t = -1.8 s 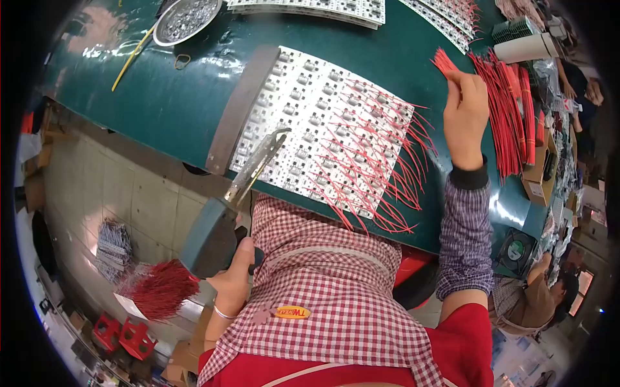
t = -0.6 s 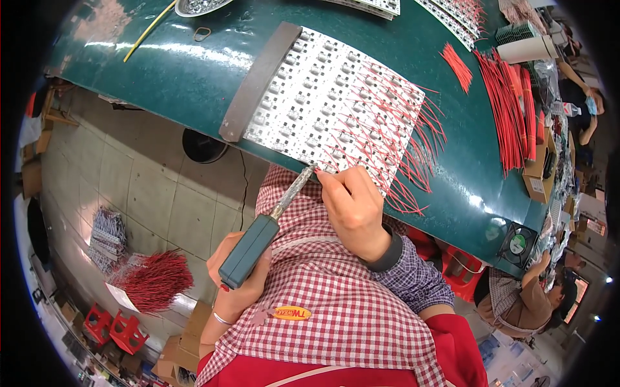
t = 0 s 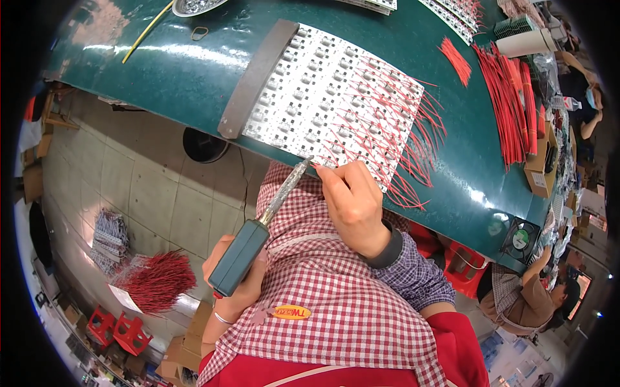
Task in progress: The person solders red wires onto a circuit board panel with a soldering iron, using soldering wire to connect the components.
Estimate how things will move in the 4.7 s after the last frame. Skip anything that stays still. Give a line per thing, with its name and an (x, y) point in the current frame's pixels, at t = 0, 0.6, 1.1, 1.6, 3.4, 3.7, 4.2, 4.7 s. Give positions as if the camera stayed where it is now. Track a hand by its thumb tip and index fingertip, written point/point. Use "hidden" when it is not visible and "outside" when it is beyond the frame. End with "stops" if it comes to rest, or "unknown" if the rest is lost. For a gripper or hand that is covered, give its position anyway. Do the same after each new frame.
soldering iron with teal handle: (252, 235) (231, 233) (242, 227) (248, 225) (245, 223) (248, 222) (244, 226) (242, 224)
few short red wires: (317, 165) (317, 175) (305, 160) (305, 160) (306, 156) (305, 157) (306, 156) (313, 151)
left hand: (258, 252)/(252, 246) (246, 249)/(236, 239) (249, 247)/(243, 239) (252, 244)/(245, 241) (251, 241)/(245, 233) (252, 243)/(246, 235) (251, 242)/(244, 236) (250, 241)/(243, 231)
right hand: (331, 184)/(325, 166) (327, 189)/(322, 175) (308, 173)/(305, 164) (306, 174)/(304, 164) (320, 158)/(309, 149) (321, 158)/(309, 149) stops

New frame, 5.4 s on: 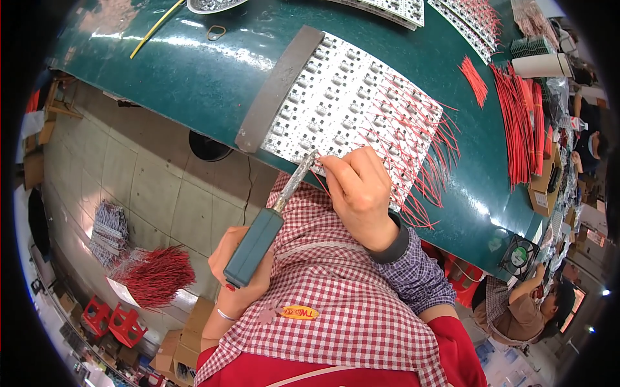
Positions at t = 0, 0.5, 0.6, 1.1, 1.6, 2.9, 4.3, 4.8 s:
soldering iron with teal handle: (266, 223) (250, 225) (253, 223) (264, 219) (264, 222) (217, 184) (252, 203) (259, 214)
few short red wires: (321, 160) (325, 159) (328, 155) (328, 149) (328, 150) (328, 175) (328, 175) hidden
small bunch of short red wires: hidden hidden hidden hidden hidden hidden (424, 102) (326, 151)
pile of short red wires: (474, 81) (474, 81) (474, 81) (474, 81) (474, 81) (475, 68) (474, 73) (474, 73)
left hand: (264, 245)/(259, 239) (262, 246)/(253, 234) (262, 245)/(253, 233) (268, 242)/(262, 231) (267, 243)/(260, 235) (228, 197)/(218, 184) (262, 226)/(254, 215) (263, 235)/(256, 226)
right hand: (332, 167)/(326, 158) (334, 166)/(331, 158) (339, 163)/(336, 155) (339, 155)/(337, 150) (338, 155)/(336, 150) (467, 80)/(468, 74) (435, 114)/(430, 101) (342, 167)/(336, 150)

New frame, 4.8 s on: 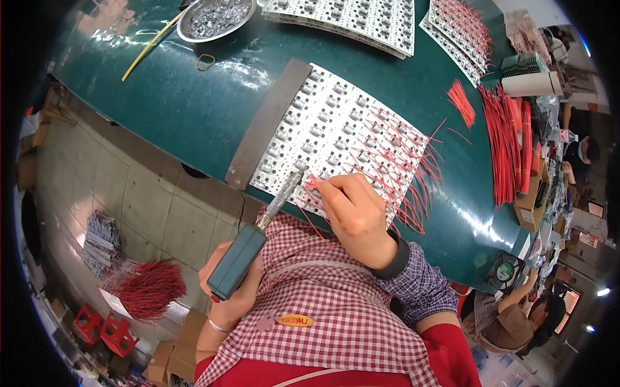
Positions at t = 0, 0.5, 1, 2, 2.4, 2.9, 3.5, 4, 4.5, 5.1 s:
soldering iron with teal handle: (250, 240) (258, 237) (250, 240) (249, 236) (259, 234) (249, 241) (256, 226) (263, 222) (248, 228) (256, 222)
small bunch of short red wires: (313, 184) (313, 182) (311, 181) (320, 176) (317, 174) (318, 175) (320, 166) (320, 167) (321, 166) (324, 158)
left hand: (254, 260)/(247, 252) (258, 258)/(249, 250) (252, 260)/(247, 252) (253, 255)/(246, 243) (258, 256)/(250, 244) (256, 257)/(247, 249) (256, 248)/(250, 234) (258, 246)/(250, 236) (252, 248)/(246, 233) (257, 243)/(251, 228)
right hand: (328, 198)/(322, 183) (325, 199)/(320, 181) (326, 199)/(319, 180) (340, 186)/(331, 174) (341, 187)/(330, 173) (340, 188)/(330, 173) (336, 185)/(332, 167) (337, 185)/(329, 165) (337, 181)/(332, 164) (341, 171)/(335, 160)

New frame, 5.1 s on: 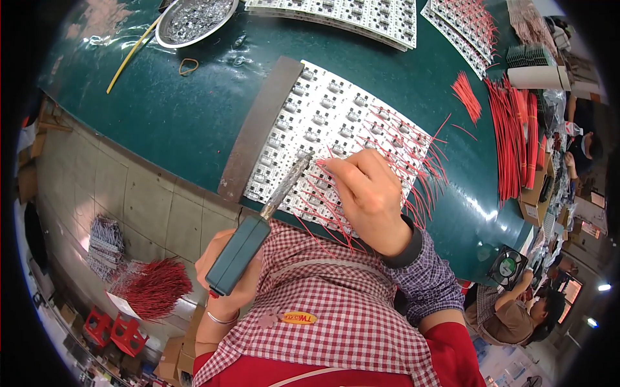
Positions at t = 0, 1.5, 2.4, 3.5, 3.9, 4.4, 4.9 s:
soldering iron with teal handle: (253, 230) (251, 230) (264, 214) (260, 211) (263, 209) (251, 215) (264, 197)
small bunch of short red wires: (321, 163) (326, 155) (325, 153) (331, 147) (330, 146) (333, 146) (337, 136)
left hand: (256, 251)/(248, 238) (254, 250)/(247, 236) (258, 240)/(250, 231) (261, 236)/(256, 223) (260, 238)/(256, 227) (253, 238)/(250, 223) (263, 224)/(259, 209)
right hand: (339, 175)/(331, 165) (340, 168)/(335, 157) (337, 166)/(331, 155) (345, 156)/(341, 147) (344, 157)/(341, 148) (347, 161)/(341, 149) (347, 150)/(348, 142)

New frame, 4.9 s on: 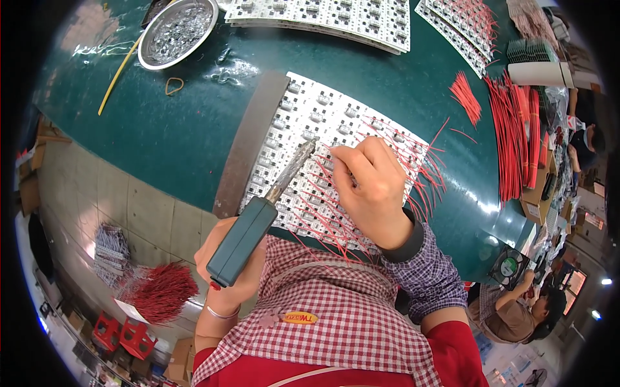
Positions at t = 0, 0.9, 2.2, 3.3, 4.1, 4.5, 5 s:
soldering iron with teal handle: (259, 213) (251, 226) (234, 225) (228, 215) (249, 209) (263, 205) (266, 208)
small bunch of short red wires: (328, 148) (329, 149) (331, 173) (331, 173) (341, 145) stops
left hand: (259, 238)/(254, 225) (254, 247)/(251, 235) (243, 249)/(232, 236) (241, 240)/(225, 225) (257, 237)/(245, 222) (264, 234)/(256, 223) (267, 234)/(259, 227)
right hand: (340, 162)/(340, 155) (338, 161)/(339, 157) (342, 184)/(345, 180) (344, 188)/(346, 184) (355, 152)/(356, 146) stops

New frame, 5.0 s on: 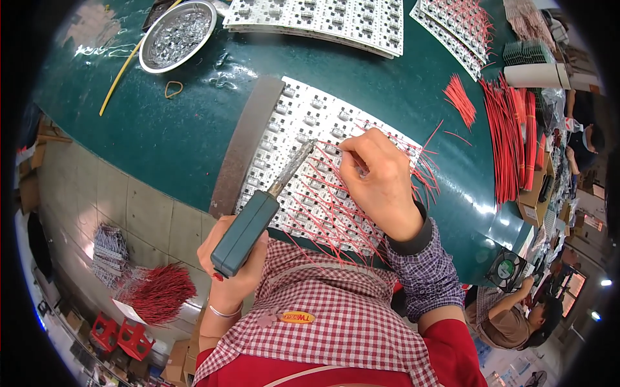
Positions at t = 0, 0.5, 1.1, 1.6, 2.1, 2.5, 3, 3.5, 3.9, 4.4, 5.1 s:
soldering iron with teal handle: (262, 206) (193, 212) (210, 182) (228, 194) (218, 194) (142, 211) (80, 239) (168, 201) (190, 202) (206, 192) (221, 203)
small bunch of short red wires: (335, 146) hidden hidden (357, 184) stops
pile of short red wires: (460, 101) (460, 101) (460, 101) (460, 101) (460, 101) (460, 101) (460, 101) (458, 97) (453, 88) (453, 91) (465, 96)
left hand: (262, 231)/(255, 224) (219, 223)/(201, 209) (235, 197)/(212, 186) (248, 205)/(222, 196) (236, 208)/(216, 198) (165, 220)/(151, 207) (109, 242)/(97, 227) (199, 224)/(178, 205) (225, 223)/(200, 205) (240, 216)/(214, 198) (255, 228)/(227, 203)
right hand: (349, 154)/(347, 150) (346, 154)/(348, 145) (302, 198)/(306, 180) (406, 152)/(417, 133) (427, 138)/(438, 135) (445, 122)/(450, 121) (454, 113)/(461, 110) (447, 123)/(458, 110) (448, 101)/(449, 99) (456, 99)/(456, 92) (427, 117)/(427, 112)

